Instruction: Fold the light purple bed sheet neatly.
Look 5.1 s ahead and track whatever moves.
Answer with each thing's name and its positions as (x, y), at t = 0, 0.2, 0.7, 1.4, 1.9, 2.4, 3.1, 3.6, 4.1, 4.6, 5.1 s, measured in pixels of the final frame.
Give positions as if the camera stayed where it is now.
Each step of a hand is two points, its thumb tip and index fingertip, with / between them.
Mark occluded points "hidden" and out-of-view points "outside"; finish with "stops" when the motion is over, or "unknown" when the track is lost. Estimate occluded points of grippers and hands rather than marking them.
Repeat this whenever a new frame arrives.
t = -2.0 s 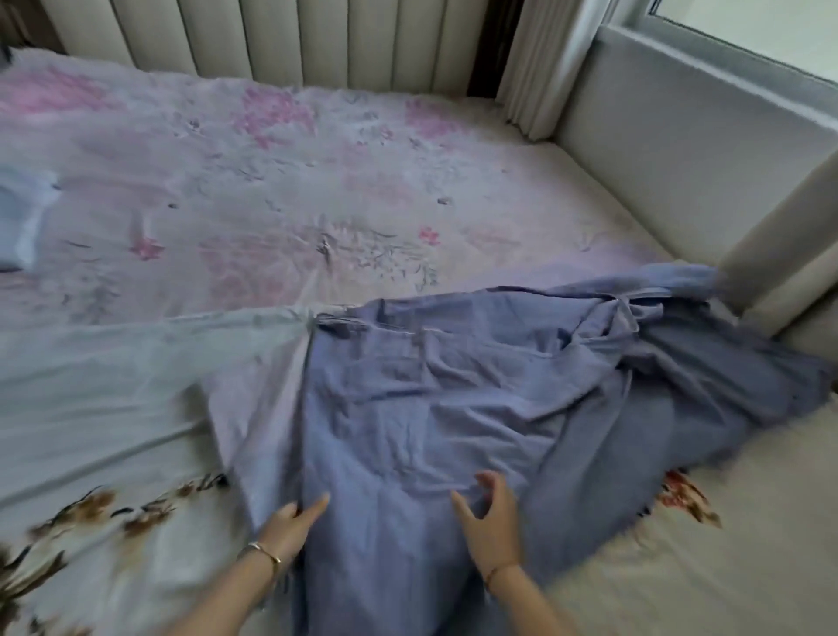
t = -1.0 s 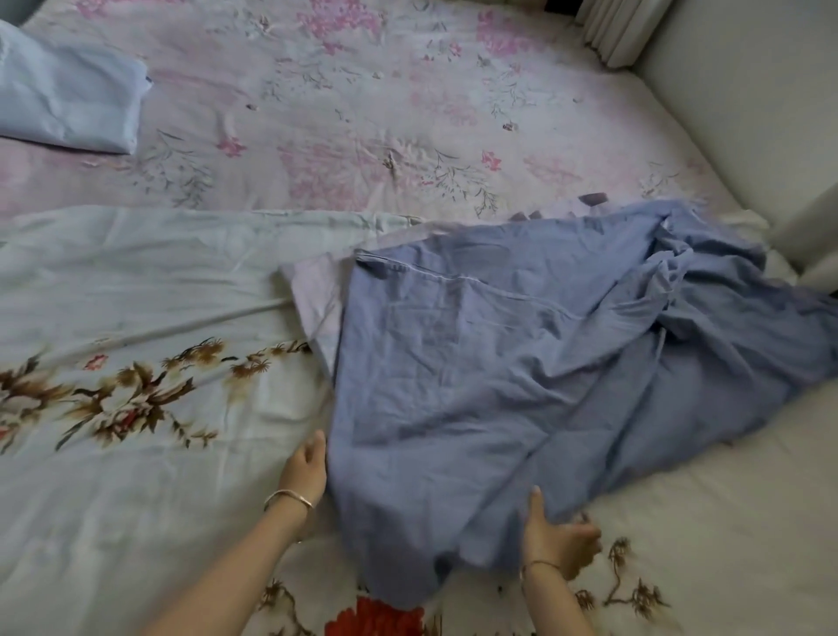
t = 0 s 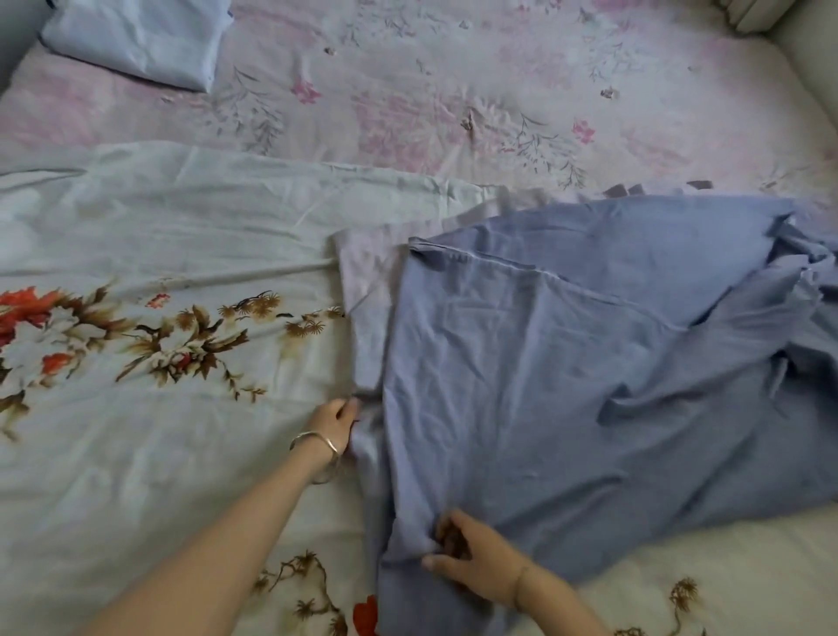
light purple bed sheet: (589, 380) (578, 381) (530, 321) (464, 289) (450, 291) (431, 297) (449, 293) (455, 293) (461, 294) (516, 323) (567, 365)
left hand: (352, 390)/(359, 410) (336, 343)/(359, 362) (353, 231)/(356, 239) (325, 209)/(332, 211) (324, 211)/(331, 211) (317, 196)/(329, 210) (328, 208)/(331, 213) (330, 207)/(330, 213) (329, 208)/(328, 214) (370, 309)/(360, 317) (311, 384)/(341, 396)
right hand: (412, 563)/(436, 547) (414, 438)/(422, 439) (411, 244)/(434, 233) (350, 187)/(366, 200) (349, 218)/(358, 215) (335, 208)/(342, 218) (395, 221)/(402, 205) (425, 232)/(453, 234) (426, 210)/(449, 213) (418, 337)/(426, 317) (496, 492)/(502, 496)

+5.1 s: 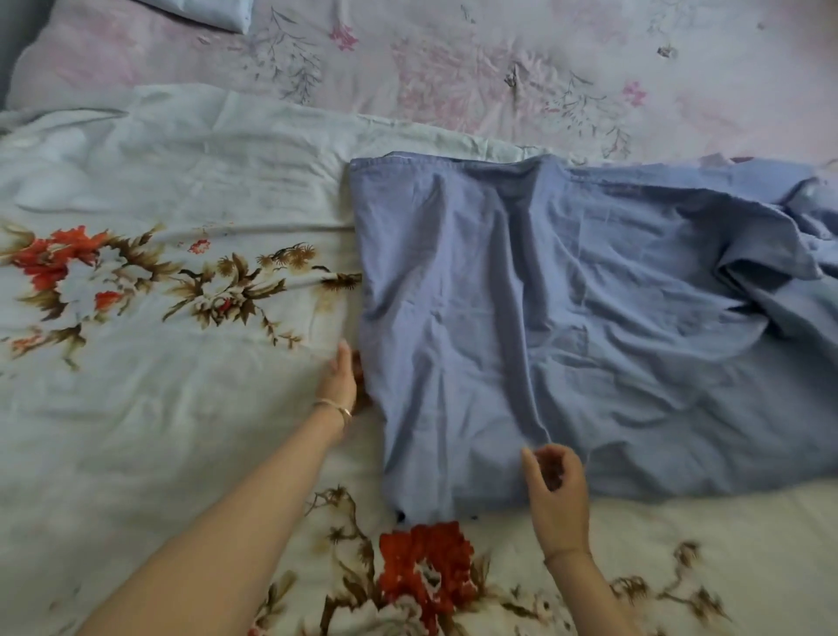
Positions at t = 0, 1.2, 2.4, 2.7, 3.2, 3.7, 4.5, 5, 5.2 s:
light purple bed sheet: (602, 334) (644, 352) (574, 367) (599, 373) (647, 367) (738, 377) (835, 408) (818, 444) (767, 416)
left hand: (347, 336)/(374, 351) (410, 509)/(367, 495) (316, 396)/(253, 366) (494, 377)/(439, 340) (744, 444)/(692, 406) outside/(805, 385) outside outside outside/(836, 348)
right hand: (520, 450)/(526, 455) (502, 504)/(495, 513) (434, 468)/(411, 508) (623, 405)/(613, 411) outside outside outside outside outside

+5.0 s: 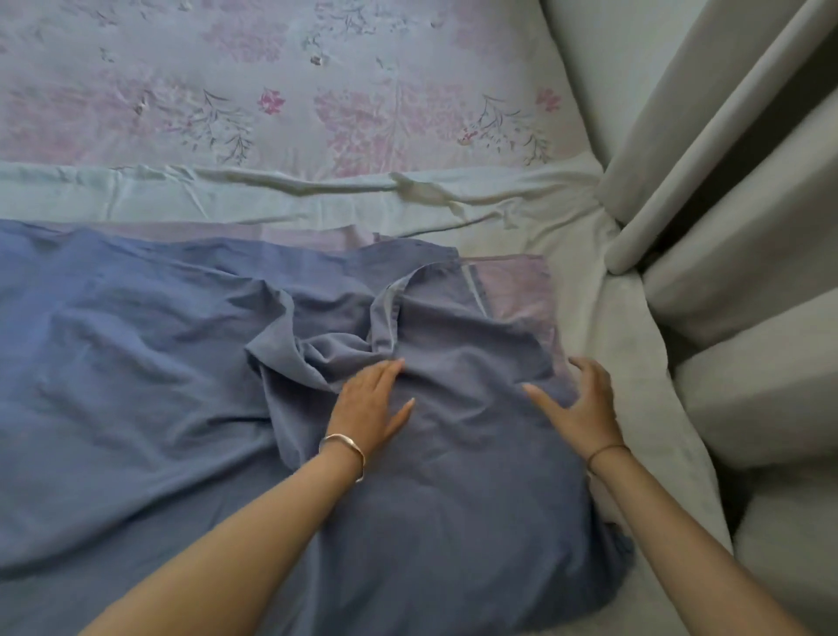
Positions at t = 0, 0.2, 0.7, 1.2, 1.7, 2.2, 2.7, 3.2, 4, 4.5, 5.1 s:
light purple bed sheet: (275, 420) (279, 397) (335, 356) (354, 348) (348, 341) (346, 344) (355, 336) (377, 343) (372, 404) (368, 433) (372, 439)
left hand: (418, 397)/(399, 362) (396, 364)/(374, 315) (363, 272)/(351, 269) (344, 260)/(339, 273) (382, 260)/(370, 267) (337, 261)/(319, 299) (370, 225)/(360, 253) (414, 251)/(399, 237) (490, 406)/(469, 360) (491, 477)/(468, 422) (495, 482)/(474, 418)
right hand: (525, 395)/(566, 366) (470, 326)/(498, 306) (458, 282)/(463, 290) (457, 263)/(470, 276) (531, 275)/(531, 287) (531, 261)/(538, 273) (520, 273)/(537, 289) (541, 277)/(546, 299) (560, 498)/(571, 501) (609, 540)/(624, 542) (624, 556)/(621, 553)

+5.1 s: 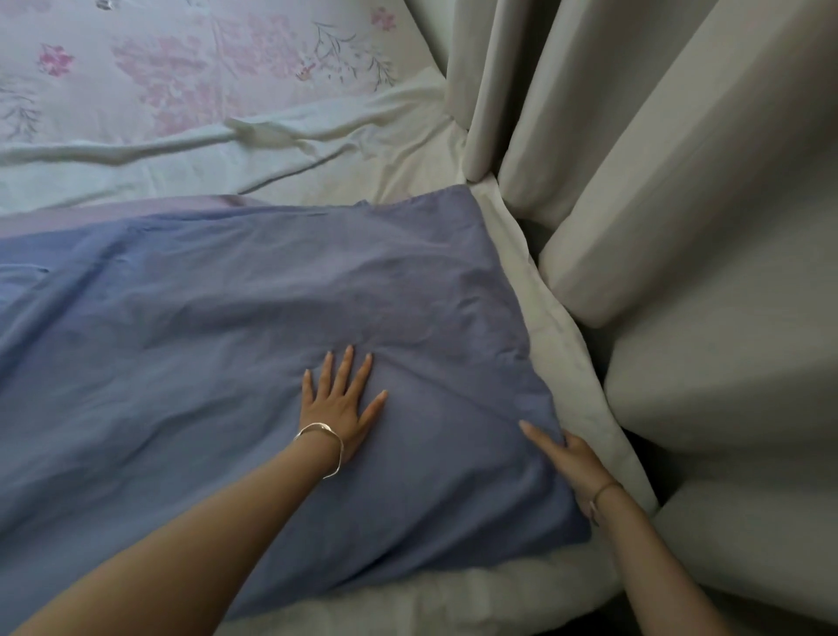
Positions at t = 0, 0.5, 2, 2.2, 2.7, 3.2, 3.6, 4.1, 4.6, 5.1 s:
light purple bed sheet: (249, 393) (257, 394) (122, 352) (106, 330) (102, 316) (21, 331) outside outside outside outside
left hand: (383, 397)/(359, 348) (382, 396)/(360, 349) outside/(12, 252) outside outside outside outside outside outside outside
right hand: (515, 427)/(517, 428) (460, 428)/(468, 409) (149, 232)/(176, 216) (179, 202)/(210, 226) (196, 195)/(231, 219) (106, 194)/(137, 201) outside outside outside outside

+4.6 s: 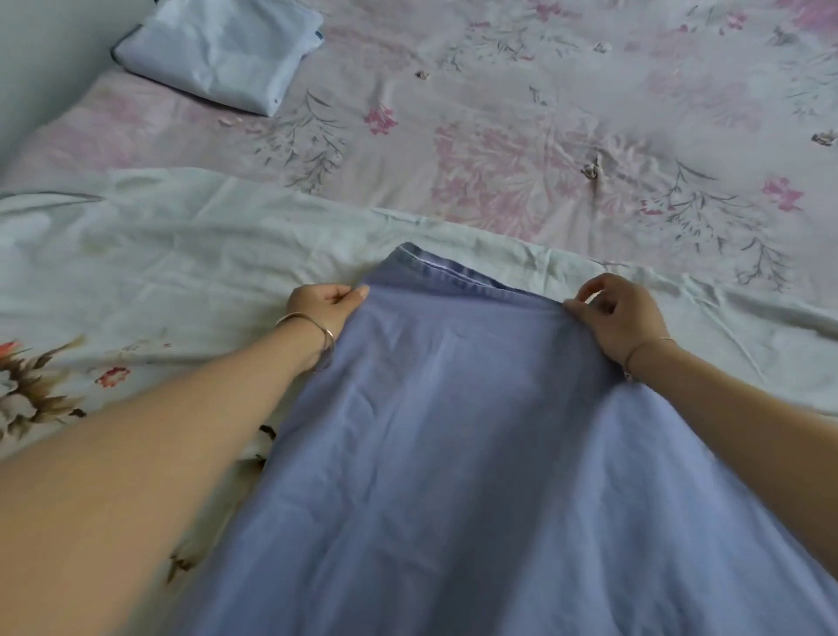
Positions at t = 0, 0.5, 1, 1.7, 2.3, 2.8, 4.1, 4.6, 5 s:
light purple bed sheet: (524, 492) (570, 590) outside outside hidden hidden outside outside hidden
left hand: (364, 284)/(361, 292) (272, 485)/(250, 487) outside outside unknown
right hand: (564, 300)/(576, 302) (342, 493)/(362, 433) outside/(289, 609) outside unknown

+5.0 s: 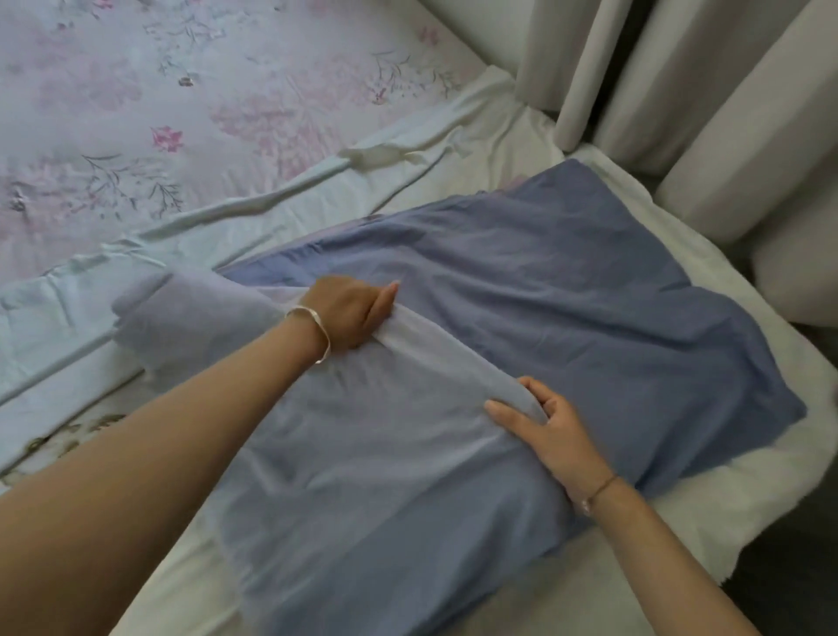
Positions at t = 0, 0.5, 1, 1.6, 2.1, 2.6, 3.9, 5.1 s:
light purple bed sheet: (465, 380) (492, 344) (493, 295) (477, 305) (487, 282) (501, 298) (533, 346) (292, 418)
left hand: (398, 286)/(373, 306) (516, 292)/(506, 271) (436, 232)/(405, 201) (443, 268)/(410, 245) (467, 231)/(438, 204) (500, 252)/(478, 226) (544, 295)/(518, 262) (158, 338)/(164, 327)
right hand: (482, 407)/(494, 409) (567, 367)/(569, 359) (545, 232)/(541, 217) (513, 207)/(516, 185) (547, 179)/(542, 185) (618, 248)/(620, 246) (758, 354)/(780, 347) (231, 423)/(232, 394)

